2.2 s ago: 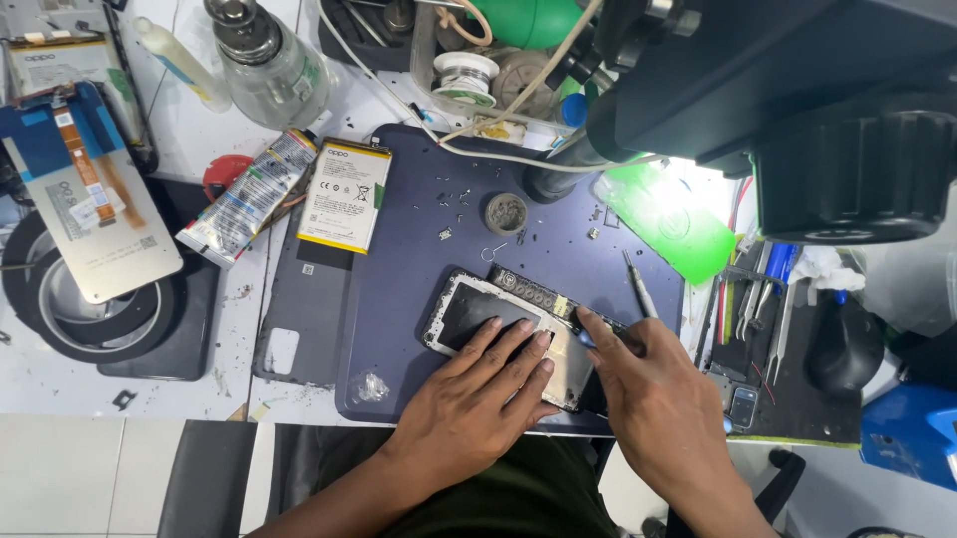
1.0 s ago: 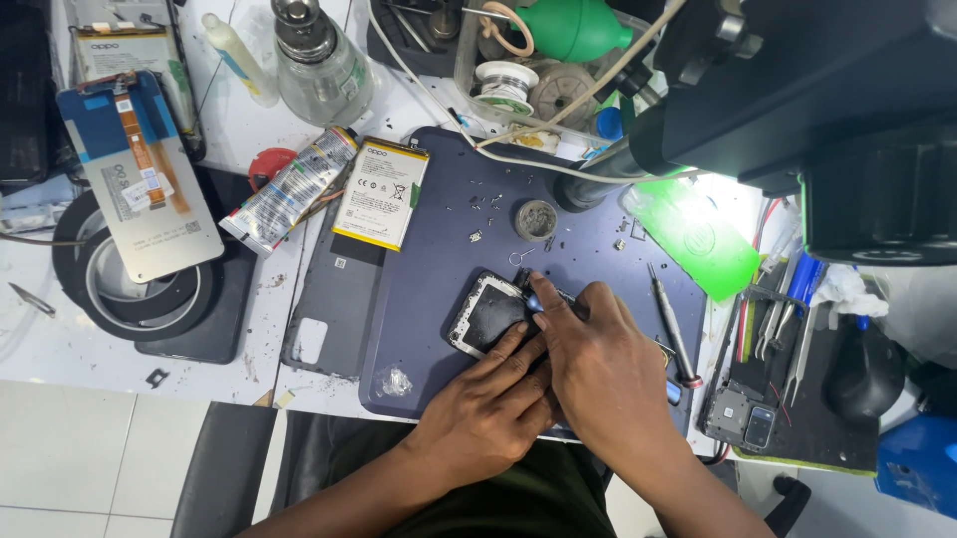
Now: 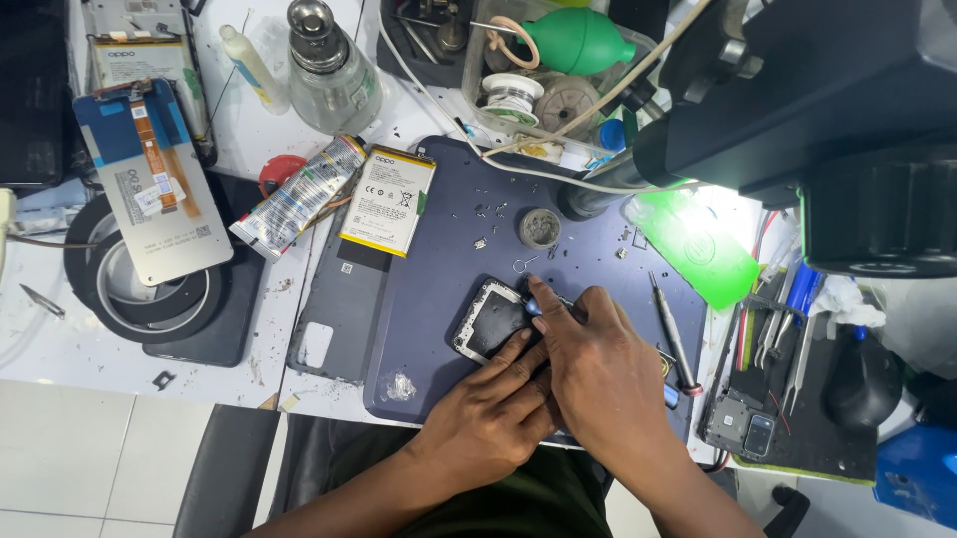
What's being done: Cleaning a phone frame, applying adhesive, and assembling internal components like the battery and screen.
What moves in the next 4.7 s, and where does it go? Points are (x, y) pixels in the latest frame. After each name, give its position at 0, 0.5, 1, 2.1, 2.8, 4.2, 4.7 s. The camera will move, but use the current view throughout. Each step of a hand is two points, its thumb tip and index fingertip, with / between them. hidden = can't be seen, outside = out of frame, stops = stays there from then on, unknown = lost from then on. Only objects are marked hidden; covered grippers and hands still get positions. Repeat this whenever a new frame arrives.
light blue metal scraper: (598, 351) (597, 354) (595, 356) (605, 362) (596, 355) (605, 362) (611, 367)
left hand: (559, 400)/(550, 400) (563, 401)/(549, 399) (560, 398)/(541, 405) (559, 399)/(534, 413) (557, 398)/(549, 401) (556, 397)/(535, 412) (559, 400)/(547, 401)
right hand: (542, 327)/(538, 281) (540, 328)/(539, 282) (540, 327)/(537, 283) (555, 335)/(548, 292) (542, 326)/(538, 286) (552, 335)/(548, 290) (557, 338)/(554, 295)

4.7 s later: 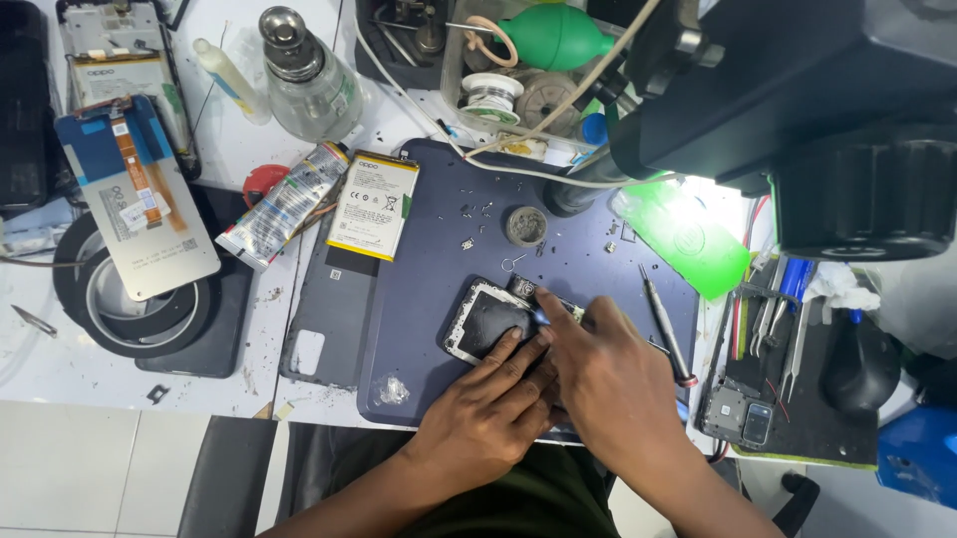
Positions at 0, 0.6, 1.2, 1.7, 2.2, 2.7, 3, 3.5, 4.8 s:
phone frame: (516, 342) (526, 345) (532, 346) (540, 350) (536, 350) (530, 349) (531, 345) (556, 352) (506, 363)
light blue metal scraper: (604, 362) (616, 364) (604, 353) (805, 337) (892, 333) (902, 318) (869, 276) (817, 317) (817, 317)
blue-handled brush: (787, 291) (787, 291) (787, 291) (787, 291) (787, 291) (787, 291) (787, 291) (777, 276) (520, 290)
left hand: (552, 396)/(541, 397) (572, 412)/(565, 376) (583, 413)/(572, 372) (577, 426)/(580, 378) (568, 427)/(575, 379) (566, 431)/(572, 377) (566, 429)/(573, 373) (568, 361)/(565, 350) (536, 412)/(511, 330)
right hand: (549, 334)/(545, 291) (568, 342)/(558, 297) (604, 363)/(590, 315) (803, 338)/(783, 369) (863, 327)/(852, 366) (879, 334)/(860, 339) (865, 299)/(895, 298) (765, 263)/(794, 287) (458, 295)/(463, 270)

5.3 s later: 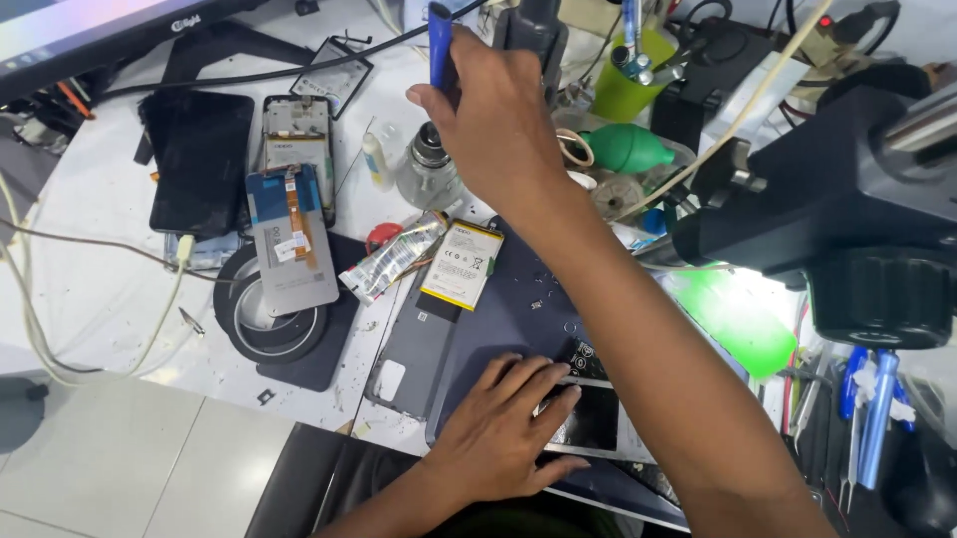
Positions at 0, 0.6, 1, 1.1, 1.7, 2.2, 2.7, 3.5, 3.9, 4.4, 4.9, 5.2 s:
phone frame: (586, 417) (589, 418) (587, 417) (593, 412) (611, 412) (614, 412) (609, 417) (614, 421) stops
blue-handled brush: (440, 52) (418, 78) (561, 227) (676, 339) (649, 449) (594, 469) (655, 459) (718, 442) (655, 463) (735, 450) (749, 435) (736, 438)
left hand: (587, 459)/(573, 390) (588, 458)/(571, 391) (592, 463)/(568, 395) (595, 464)/(570, 401) (601, 464)/(592, 429) (576, 452)/(570, 449) (602, 466)/(585, 443) (610, 473)/(597, 435) stops
right hand: (416, 90)/(450, 90) (412, 106)/(432, 116) (529, 227)/(531, 202) (611, 323)/(622, 297) (615, 421)/(633, 411) (574, 442)/(586, 425) (614, 433)/(624, 421) (660, 423)/(677, 415) (632, 429)/(638, 419) (700, 416)/(713, 412) (706, 403)/(718, 401) (681, 409)/(695, 403)

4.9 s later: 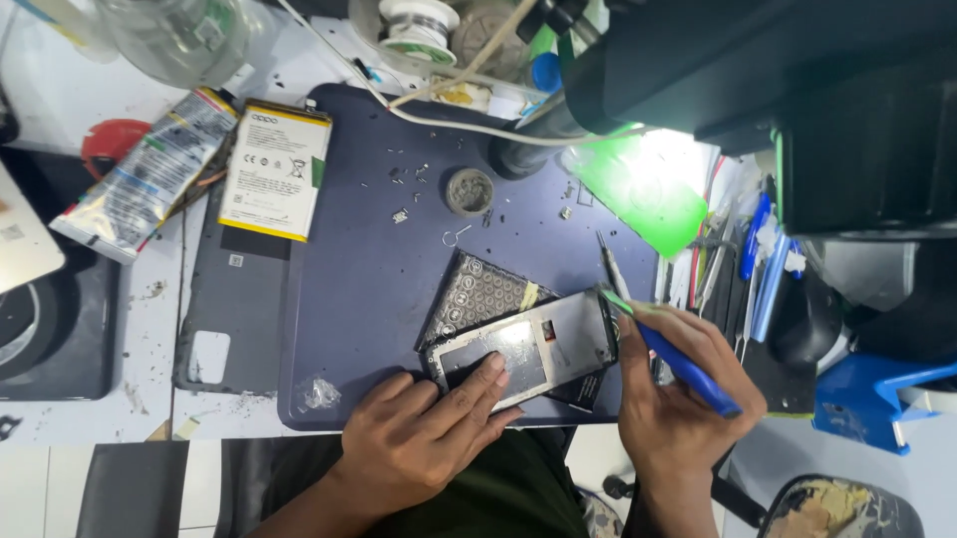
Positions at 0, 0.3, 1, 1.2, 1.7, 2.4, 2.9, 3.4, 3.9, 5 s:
phone frame: (523, 351) (520, 353) (518, 348) (524, 348) (526, 347) (540, 344) (542, 364) stops
blue-handled brush: (673, 359) (659, 366) (484, 443) (481, 446) (489, 444) (497, 436) (684, 354) (705, 364) (754, 425) (742, 416)
left hand: (519, 411)/(501, 376) (519, 410)/(501, 374) (457, 400)/(448, 433) (456, 405)/(443, 431) (462, 403)/(446, 437) (480, 414)/(458, 428) (532, 419)/(522, 393) (527, 414)/(518, 390) (541, 434)/(521, 392) (531, 445)/(502, 376)
right hand: (622, 318)/(636, 314) (593, 331)/(609, 322) (442, 408)/(452, 386) (442, 406)/(449, 383) (461, 420)/(459, 388) (467, 410)/(469, 388) (640, 339)/(642, 340) (666, 351)/(668, 344) (704, 394)/(710, 392) (680, 401)/(693, 390)

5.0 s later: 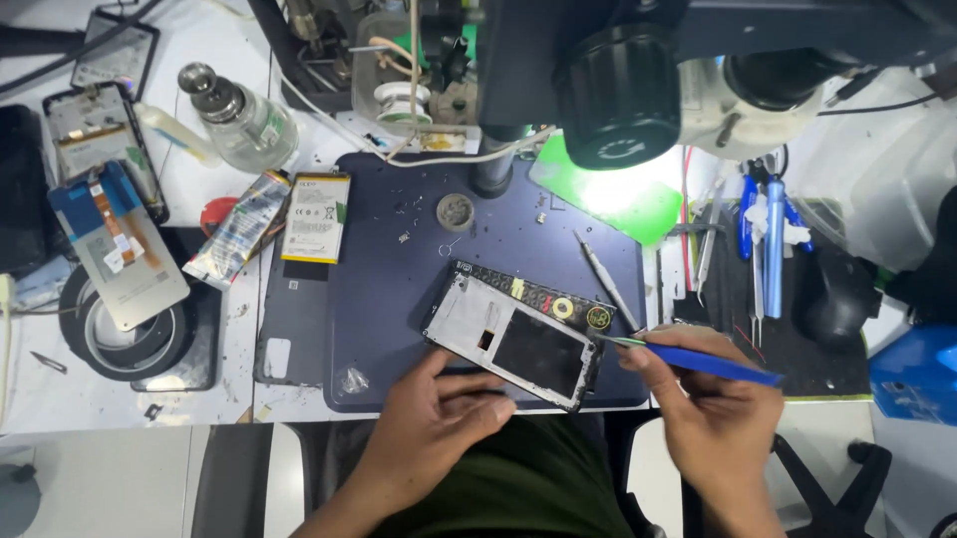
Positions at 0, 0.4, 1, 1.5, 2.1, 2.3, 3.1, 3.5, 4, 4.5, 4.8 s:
phone frame: (513, 339) (500, 345) (484, 338) (478, 328) (480, 328) (480, 326) (480, 330) (486, 328) (499, 344) stops
blue-handled brush: (691, 360) (616, 390) (482, 342) (493, 357) (502, 355) (489, 345) (483, 336) (522, 348) (641, 287) (659, 228) (659, 228)
crumpled white tissue: (776, 226) (776, 226) (776, 226) (776, 226) (776, 226) (776, 226) (776, 226) (776, 226) (776, 226) (761, 214) (884, 175)
left hand: (505, 401)/(491, 357) (542, 414)/(538, 368) (531, 403)/(518, 376) (521, 398)/(511, 381) (522, 399)/(512, 373) (523, 398)/(517, 374) (527, 403)/(509, 387) (530, 404)/(515, 376) (540, 419)/(537, 369) (541, 416)/(542, 363) (540, 407)/(535, 361)
right hand: (633, 353)/(645, 343) (572, 372)/(588, 357) (452, 322)/(453, 306) (458, 331)/(460, 318) (469, 335)/(467, 319) (457, 326)/(459, 313) (442, 334)/(438, 326) (484, 332)/(490, 325) (597, 290)/(628, 311) (761, 224)/(761, 212) (888, 181)/(910, 182)

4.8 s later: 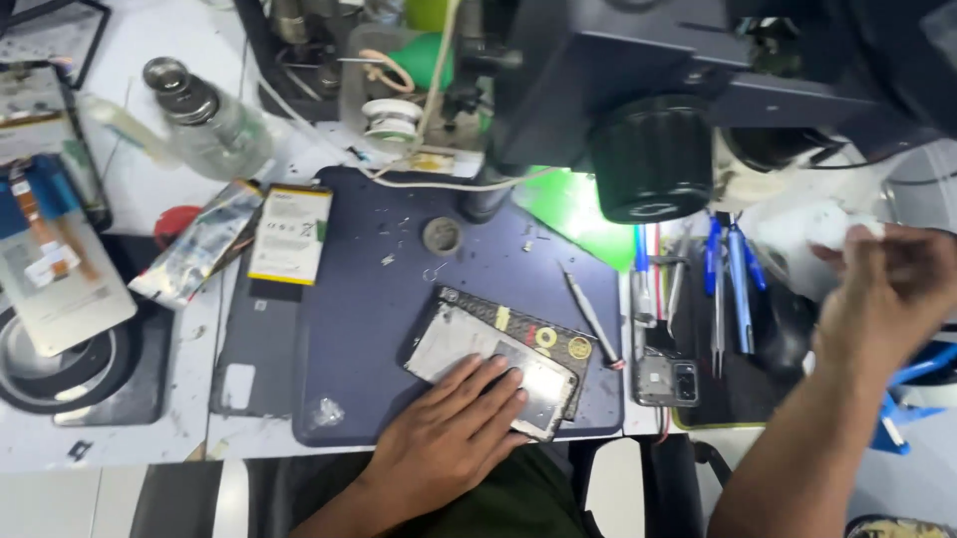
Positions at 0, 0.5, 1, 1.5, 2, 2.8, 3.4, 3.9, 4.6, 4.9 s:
phone frame: (490, 371) (488, 368) (480, 364) (487, 372) (494, 372) (458, 392) (469, 395) (464, 399) (473, 345) (478, 337)
crumpled white tissue: (840, 227) (565, 369) (508, 337) (429, 307) (632, 329) (589, 334) (534, 328) (501, 307) (642, 341) (610, 358)
left hand: (531, 437)/(528, 391) (527, 434)/(525, 388) (526, 429)/(519, 391) (525, 432)/(518, 393) (476, 394)/(410, 350) (469, 339)/(439, 301) (491, 339)/(474, 328) (487, 342)/(477, 328) (529, 331)/(535, 335) (544, 422)/(526, 382)
right hand: (844, 233)/(863, 236) (569, 375)/(565, 364) (515, 338)/(511, 339) (440, 290)/(427, 305) (640, 315)/(620, 299) (582, 335)/(576, 326) (536, 330)/(536, 324) (507, 304)/(496, 307) (605, 342)/(610, 326) (585, 354)/(576, 335)

